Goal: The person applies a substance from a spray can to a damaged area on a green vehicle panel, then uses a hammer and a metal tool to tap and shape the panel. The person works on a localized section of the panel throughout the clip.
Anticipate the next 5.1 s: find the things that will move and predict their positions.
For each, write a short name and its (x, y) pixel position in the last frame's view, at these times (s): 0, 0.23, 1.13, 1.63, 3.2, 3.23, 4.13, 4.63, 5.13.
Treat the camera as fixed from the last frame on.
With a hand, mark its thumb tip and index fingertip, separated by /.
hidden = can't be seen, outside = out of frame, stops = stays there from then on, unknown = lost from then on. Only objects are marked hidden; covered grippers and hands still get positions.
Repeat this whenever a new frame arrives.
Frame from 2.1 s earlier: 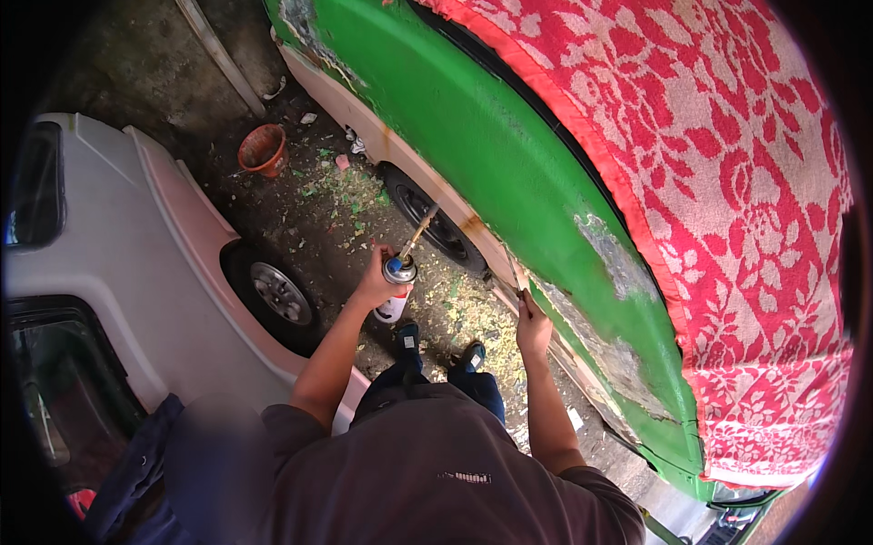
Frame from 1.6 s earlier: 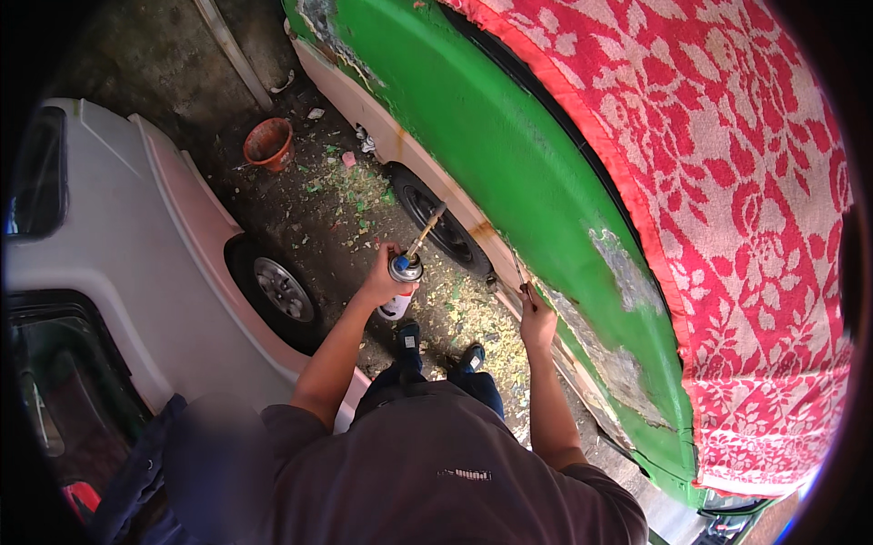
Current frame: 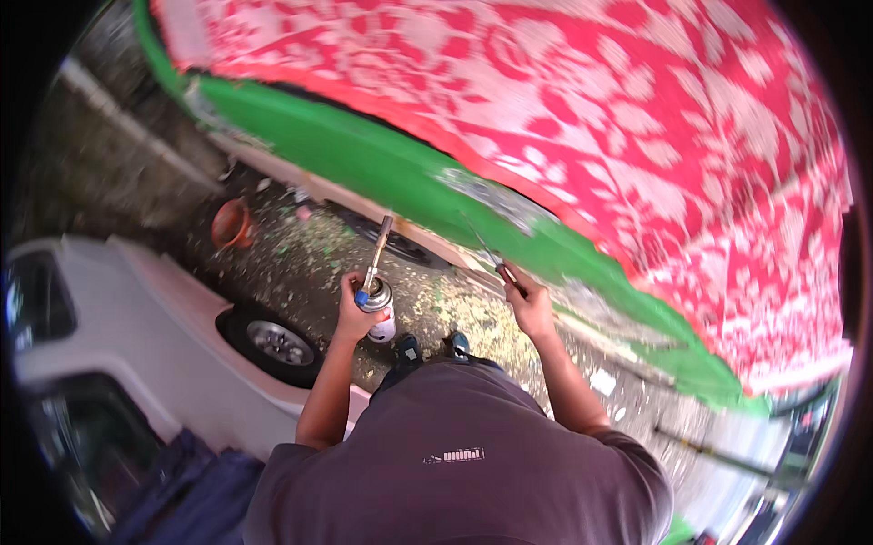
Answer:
gas canister with torch nozzle and blue knob: (375, 300) (438, 311) (576, 371) (575, 377) (582, 379) (583, 379) (594, 379) (599, 382) (605, 384)
red-handled screwdriver: (499, 264) (554, 321) (660, 396) (660, 412) (664, 408) stops
left hand: (388, 307)/(365, 276) (442, 327)/(436, 290) (578, 385)/(580, 359) (579, 387)/(578, 363) (589, 385)/(580, 366) (590, 386)/(581, 366) (599, 387)/(594, 366) (605, 390)/(598, 369) (609, 392)/(603, 370)
right hand: (513, 289)/(511, 265) (557, 340)/(562, 320) (662, 409)/(663, 395) (661, 425)/(664, 411) (667, 417)/(668, 403) stops

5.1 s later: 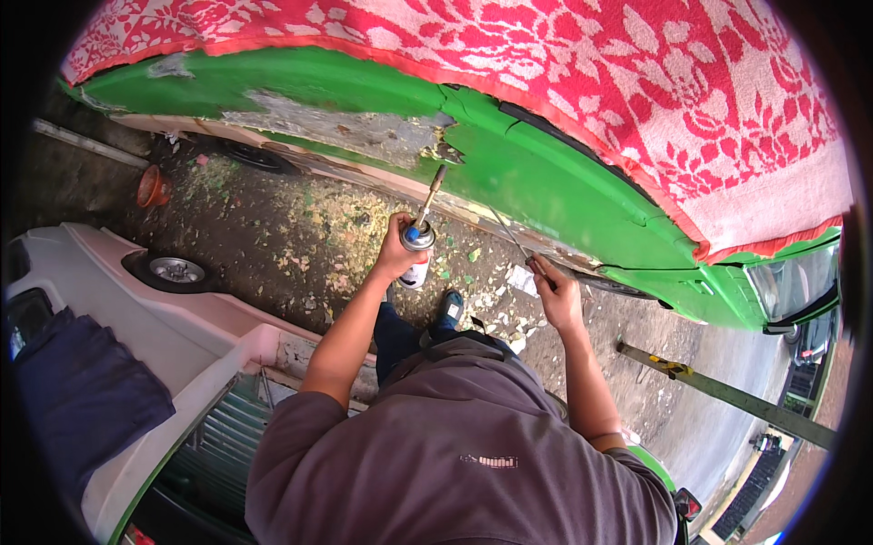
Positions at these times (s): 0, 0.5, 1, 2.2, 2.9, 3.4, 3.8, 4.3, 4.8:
gas canister with torch nozzle and blue knob: (417, 240) (415, 217) (418, 210) (416, 213) (354, 287) (301, 294) (305, 278) (336, 267) (339, 275)
red-handled screwdriver: (531, 262) (535, 257) (537, 256) (534, 235) (450, 225) (329, 235) (318, 223) (345, 208) (346, 219)
left hand: (429, 252)/(410, 220) (429, 232)/(408, 193) (432, 225)/(408, 184) (430, 229)/(409, 187) (374, 293)/(338, 272) (320, 295)/(283, 293) (323, 282)/(290, 278) (352, 272)/(318, 272) (355, 279)/(324, 281)
right hand: (539, 278)/(538, 256) (544, 274)/(543, 251) (545, 274)/(545, 251) (542, 256)/(542, 230) (464, 240)/(457, 225) (329, 268)/(342, 261) (318, 260)/(332, 248) (350, 245)/(358, 231) (349, 253)/(359, 242)

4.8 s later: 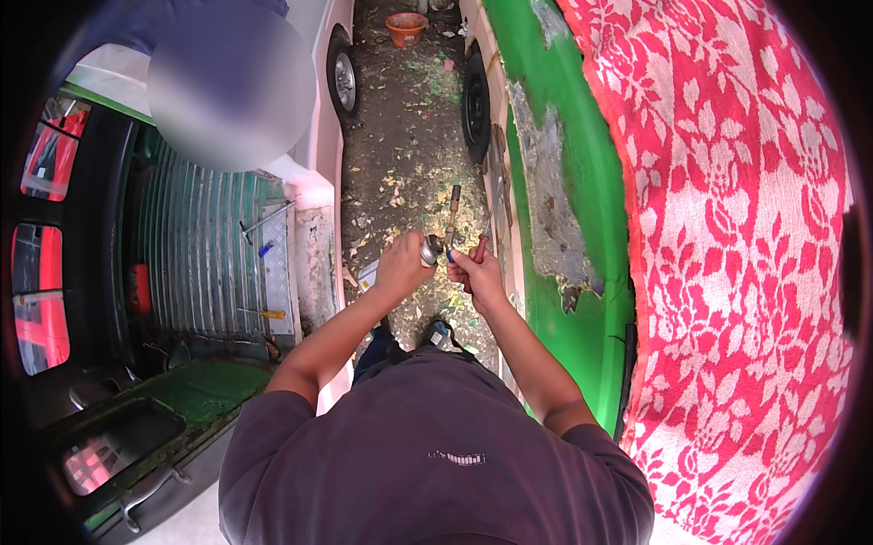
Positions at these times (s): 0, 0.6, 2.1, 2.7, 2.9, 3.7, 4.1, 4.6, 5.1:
gas canister with torch nozzle and blue knob: (431, 251) (419, 246) (271, 292) (249, 305) stops
red-handled screwdriver: (483, 238) (473, 237) (350, 230) (286, 244) (285, 261) stops
left hand: (431, 266)/(420, 240) (420, 260)/(408, 235) (296, 284)/(268, 290) (265, 297)/(249, 309) (268, 294)/(253, 308) (277, 295)/(255, 306) (285, 310)/(265, 314) (291, 329)/(284, 327) (295, 326)/(286, 312)
right hand: (455, 253)/(467, 257) (445, 247)/(457, 251) (356, 240)/(354, 246) (296, 253)/(295, 250) (298, 265)/(293, 258) (294, 260)/(288, 255) (290, 259)/(283, 254) (289, 260)/(280, 255) (293, 260)/(288, 255)

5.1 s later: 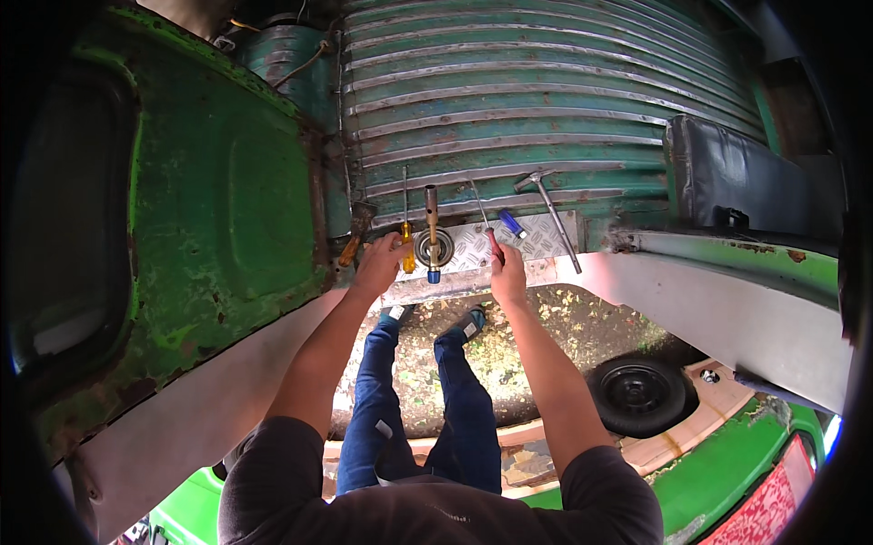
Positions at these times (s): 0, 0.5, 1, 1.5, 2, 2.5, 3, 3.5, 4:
red-handled screwdriver: (490, 233) (503, 237) (573, 261) (584, 258) (584, 262) (584, 390) (568, 487) (580, 520) (574, 537)
metal hammer: (555, 218) (555, 218) (555, 218) (552, 217) (537, 230) (554, 344) (605, 452) (645, 481) (625, 530)
left hand: (393, 263)/(412, 245) (389, 266)/(389, 254) (466, 283)/(463, 274) (498, 199)/(498, 185) (499, 201)/(495, 190) (513, 292)/(518, 283) (613, 428)/(612, 431) (639, 473)/(636, 471) (617, 517)/(616, 516)
right hand: (493, 256)/(500, 244) (504, 264)/(511, 252) (565, 270)/(568, 272) (571, 268)/(576, 271) (561, 273)/(570, 277) (557, 395)/(569, 401) (549, 475)/(553, 484) (561, 525)/(576, 519) (558, 538)/(563, 535)

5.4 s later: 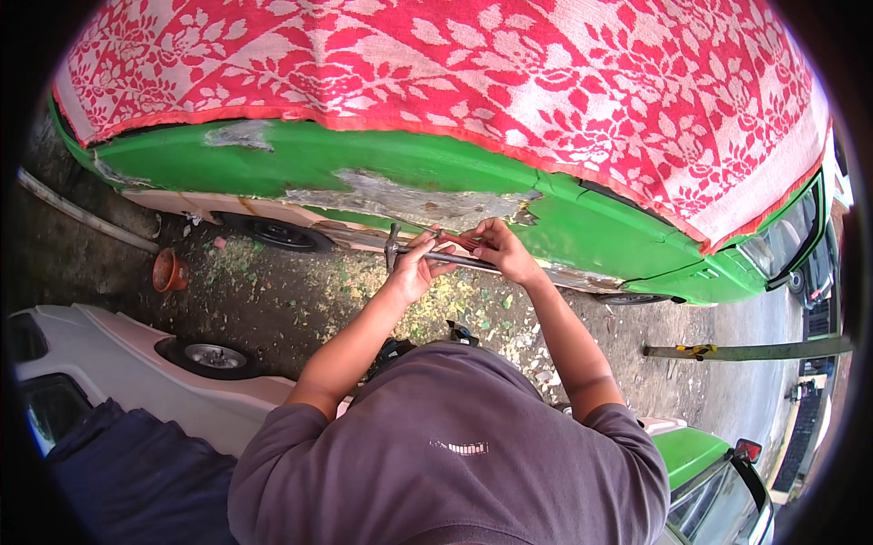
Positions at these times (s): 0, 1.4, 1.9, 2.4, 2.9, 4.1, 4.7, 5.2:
red-handled screwdriver: (445, 236) (412, 256) (395, 265) (416, 259) (445, 255) (507, 210) (532, 264) (539, 261)
metal hammer: (435, 255) (446, 246) (474, 249) (532, 280) (571, 298) (603, 266) (606, 270) (603, 288)
left hand: (431, 241)/(436, 226) (425, 250)/(438, 243) (399, 273)/(409, 269) (398, 260)/(423, 259) (440, 261)/(456, 246) (525, 221)/(523, 215) (552, 275)/(535, 268) (558, 269)/(540, 264)
right hand: (476, 252)/(477, 232) (479, 268)/(485, 249) (491, 281)/(497, 278) (530, 318)/(530, 321) (554, 335)/(554, 340) (601, 298)/(596, 297) (601, 302)/(599, 307) (596, 319)/(592, 327)

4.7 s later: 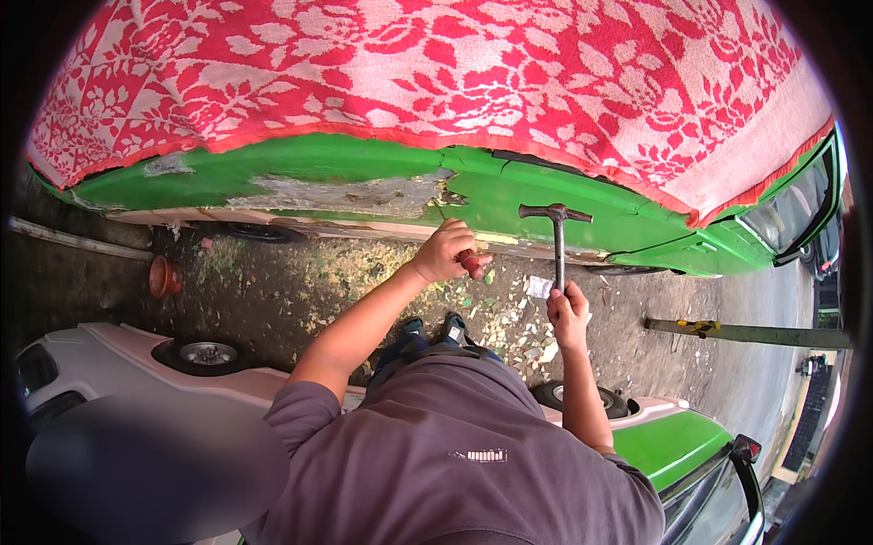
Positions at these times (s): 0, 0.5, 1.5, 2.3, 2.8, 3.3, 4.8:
red-handled screwdriver: (461, 251) (469, 246) (483, 220) (485, 216) (488, 212) (489, 211) (491, 218)
metal hammer: (559, 251) (553, 273) (586, 268) (597, 258) (590, 270) (589, 256) (601, 249)
left hand: (488, 261)/(464, 255) (494, 254)/(471, 250) (497, 215)/(489, 215) (499, 212)/(489, 214) (503, 210)/(493, 210) (500, 203)/(490, 205) (502, 212)/(491, 214)
right hand: (553, 289)/(552, 295) (543, 311)/(540, 319) (569, 298)/(580, 278) (581, 293)/(592, 272) (574, 299)/(588, 273) (569, 289)/(585, 264) (588, 290)/(604, 264)

